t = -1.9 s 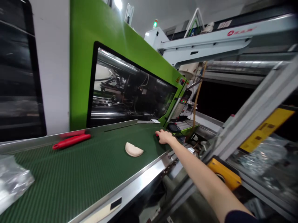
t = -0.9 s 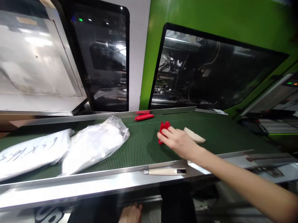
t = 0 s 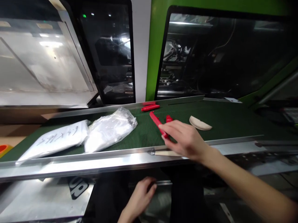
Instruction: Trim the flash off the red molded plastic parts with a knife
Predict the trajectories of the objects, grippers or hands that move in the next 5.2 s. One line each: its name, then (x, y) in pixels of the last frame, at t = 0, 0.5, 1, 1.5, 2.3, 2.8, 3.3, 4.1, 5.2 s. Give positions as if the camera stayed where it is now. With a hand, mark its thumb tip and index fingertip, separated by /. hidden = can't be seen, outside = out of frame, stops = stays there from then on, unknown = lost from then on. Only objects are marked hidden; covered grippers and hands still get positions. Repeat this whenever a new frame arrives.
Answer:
red molded plastic shell: (158, 124) (137, 210) (147, 222) outside outside outside outside (136, 209) outside
trimming knife with a cream handle: (164, 153) (164, 153) (166, 159) (160, 189) (159, 192) (158, 194) (157, 206) outside (170, 194)
left hand: (155, 184)/(156, 181) (144, 186)/(137, 181) (154, 191)/(149, 197) (144, 197)/(155, 197) (145, 202)/(156, 199) (144, 201)/(155, 198) (141, 196)/(151, 193) (131, 180)/(139, 175) (163, 207)/(158, 206)
right hand: (165, 140)/(158, 133) (172, 184)/(164, 173) (171, 166)/(165, 160) (169, 195)/(154, 183) (171, 199)/(157, 194) (171, 202)/(156, 196) (174, 217)/(154, 213) outside (176, 205)/(163, 193)

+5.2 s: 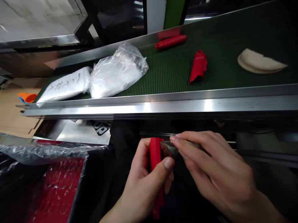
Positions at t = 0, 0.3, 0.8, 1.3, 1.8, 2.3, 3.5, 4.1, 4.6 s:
red molded plastic shell: (156, 173) (157, 173) (159, 172) (154, 182) (172, 195) (156, 185) (154, 189) (144, 156) (146, 149)
trimming knife with a cream handle: (179, 143) (179, 142) (179, 126) (169, 147) (179, 126) (182, 142) (187, 127) (168, 171) (164, 177)
left hand: (171, 154)/(164, 152) (172, 156)/(164, 152) (175, 167)/(172, 164) (165, 160)/(170, 161) (186, 205)/(186, 191) (152, 147)/(183, 164) (157, 150)/(187, 166) (135, 131)/(153, 131) (128, 124)/(146, 122)
right hand: (187, 154)/(173, 142) (187, 152)/(172, 141) (192, 138)/(181, 128) (187, 158)/(174, 149) (191, 141)/(181, 131) (191, 152)/(176, 147) (198, 136)/(190, 124) (186, 178)/(169, 170) (170, 183)/(152, 178)

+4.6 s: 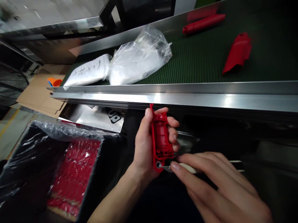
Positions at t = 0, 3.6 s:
red molded plastic shell: (161, 139) (182, 56)
red molded plastic shell: (238, 53) (163, 143)
left hand: (149, 111)/(168, 110) (168, 129)/(162, 119)
right hand: (190, 175)/(173, 167) (167, 151)/(165, 148)

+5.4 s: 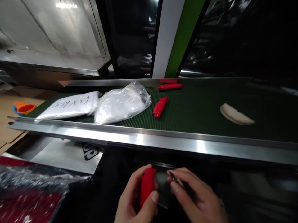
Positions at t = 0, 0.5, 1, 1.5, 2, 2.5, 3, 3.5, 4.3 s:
red molded plastic shell: (148, 189) (153, 193) (160, 199) (169, 206) (164, 210) (165, 216) (171, 216) outside outside
trimming knife with a cream handle: (177, 180) (182, 168) (187, 157) (180, 168) (178, 171) (201, 182) (197, 181) (177, 183) (166, 197)

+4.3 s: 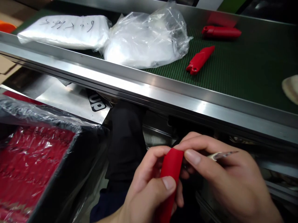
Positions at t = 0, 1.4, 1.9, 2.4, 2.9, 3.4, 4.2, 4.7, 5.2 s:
red molded plastic shell: (169, 181) (172, 177) (175, 183) (177, 186) (176, 186) (172, 184) (162, 165) (160, 160) (174, 174)
trimming knife with a cream handle: (218, 156) (197, 138) (196, 139) (193, 145) (192, 148) (186, 149) (190, 189) (199, 193) (208, 157)
left hand: (173, 177)/(179, 158) (180, 163)/(171, 149) (179, 165)/(181, 149) (180, 166)/(182, 150) (180, 167)/(182, 151) (170, 153)/(178, 148) (163, 135)/(170, 131) (161, 130)/(168, 128) (187, 160)/(180, 143)
right hand: (184, 151)/(176, 155) (178, 133)/(178, 144) (205, 153)/(194, 135) (209, 160)/(199, 146) (208, 162)/(197, 150) (204, 164)/(192, 153) (191, 198)/(174, 192) (194, 193)/(190, 181) (181, 156)/(185, 139)

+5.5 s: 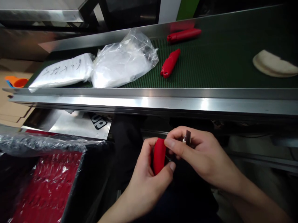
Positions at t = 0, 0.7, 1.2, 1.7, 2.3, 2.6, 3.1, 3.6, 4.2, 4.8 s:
red molded plastic shell: (159, 159) (160, 164) (158, 166) (163, 163) (161, 159) (163, 169) (162, 178) (166, 180) (170, 180) (170, 183)
trimming knife with a cream handle: (186, 139) (190, 134) (173, 136) (182, 127) (188, 139) (183, 136) (176, 140) (180, 142) (194, 142) (194, 143)
left hand: (176, 160)/(168, 149) (175, 151)/(166, 141) (177, 148)/(165, 141) (182, 156)/(171, 148) (179, 152)/(167, 145) (180, 153)/(172, 146) (173, 155)/(180, 145) (176, 159)/(187, 149) (173, 151)/(188, 150) (169, 156)/(190, 157)
right hand: (166, 139)/(166, 149) (184, 141)/(177, 125) (191, 147)/(177, 137) (195, 141)/(184, 129) (192, 151)/(180, 140) (198, 150)/(188, 138) (193, 153)/(182, 143) (198, 155)/(189, 144) (198, 153)/(189, 147) (198, 153)/(189, 147)

